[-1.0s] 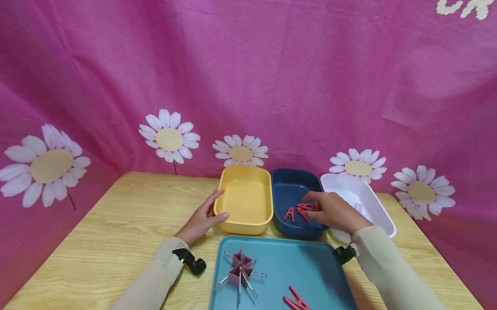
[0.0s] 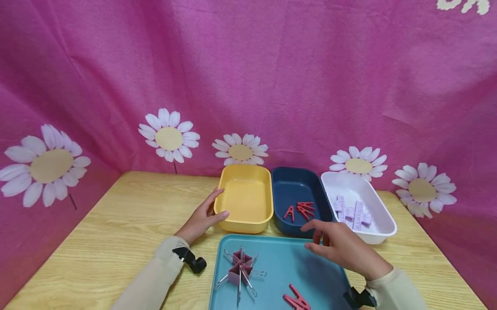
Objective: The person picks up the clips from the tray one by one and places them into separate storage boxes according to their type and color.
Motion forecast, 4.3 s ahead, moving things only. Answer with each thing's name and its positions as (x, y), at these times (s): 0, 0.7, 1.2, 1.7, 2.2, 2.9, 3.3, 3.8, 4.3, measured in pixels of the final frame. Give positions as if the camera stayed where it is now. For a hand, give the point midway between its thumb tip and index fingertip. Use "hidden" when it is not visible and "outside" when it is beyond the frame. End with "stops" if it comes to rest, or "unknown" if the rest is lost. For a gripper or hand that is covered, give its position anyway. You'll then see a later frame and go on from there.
red clothespin: (298, 297) (298, 297) (298, 297) (299, 297) (299, 295) (297, 287) (297, 287) (297, 284) (299, 278)
right hand: (303, 237) (296, 263) (295, 277) (295, 284) (294, 283) (292, 282) (292, 283) (293, 282) (294, 275)

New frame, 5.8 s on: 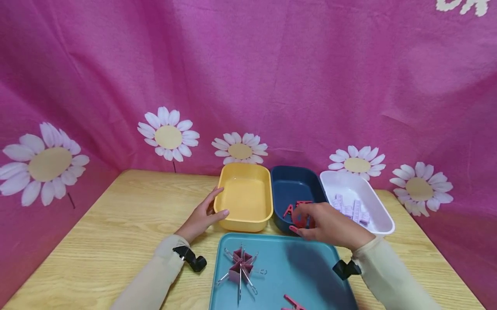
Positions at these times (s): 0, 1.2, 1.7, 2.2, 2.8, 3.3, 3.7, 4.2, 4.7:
red clothespin: (299, 224) (294, 187) (288, 187) (285, 192) (282, 197) (283, 202) stops
right hand: (296, 226) (289, 189) (286, 189) (283, 191) (281, 196) (281, 195) (287, 190) (291, 196) (297, 216)

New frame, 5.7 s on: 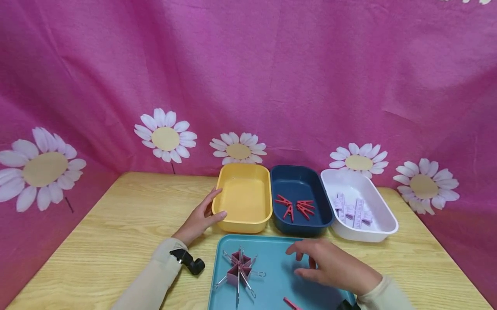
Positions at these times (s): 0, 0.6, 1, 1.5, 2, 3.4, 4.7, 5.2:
red clothespin: (292, 304) (292, 304) (289, 302) (290, 302) (291, 301) (291, 296) (300, 251) (300, 229)
right hand: (291, 261) (286, 280) (284, 292) (284, 299) (284, 301) (282, 294) (290, 245) (291, 224)

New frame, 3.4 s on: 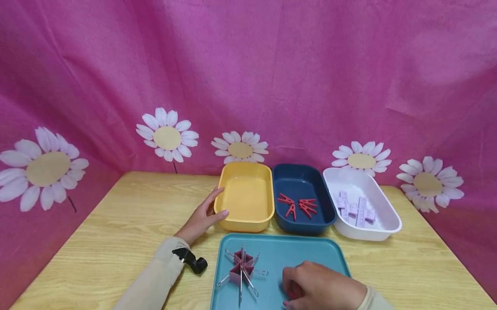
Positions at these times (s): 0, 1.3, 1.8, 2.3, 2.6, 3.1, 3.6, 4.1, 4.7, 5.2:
red clothespin: (294, 295) (303, 250) (302, 228) (301, 212) (302, 203) (300, 194) (295, 190) (295, 192) (291, 194) (291, 193)
right hand: (285, 293) (292, 244) (294, 223) (295, 206) (296, 195) (296, 184) (294, 182) (296, 185) (294, 189) (298, 182)

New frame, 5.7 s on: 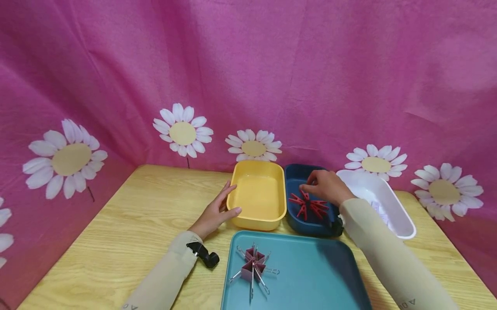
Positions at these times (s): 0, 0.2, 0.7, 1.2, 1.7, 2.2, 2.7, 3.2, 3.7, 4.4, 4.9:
right hand: (304, 186) (303, 189) (299, 201) (289, 217) (278, 241) (275, 250) (267, 262) (263, 268) stops

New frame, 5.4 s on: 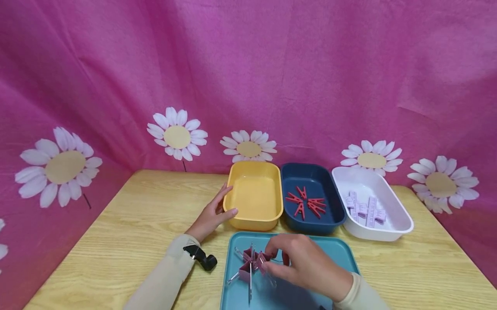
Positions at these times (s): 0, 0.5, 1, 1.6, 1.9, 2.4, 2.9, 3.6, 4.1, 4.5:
pink binder clip: (262, 261) (266, 236) (267, 209) (266, 199) (266, 197) (266, 201) (263, 203) (261, 208) stops
right hand: (265, 258) (270, 231) (271, 208) (269, 197) (270, 194) (269, 197) (265, 199) (263, 206) stops

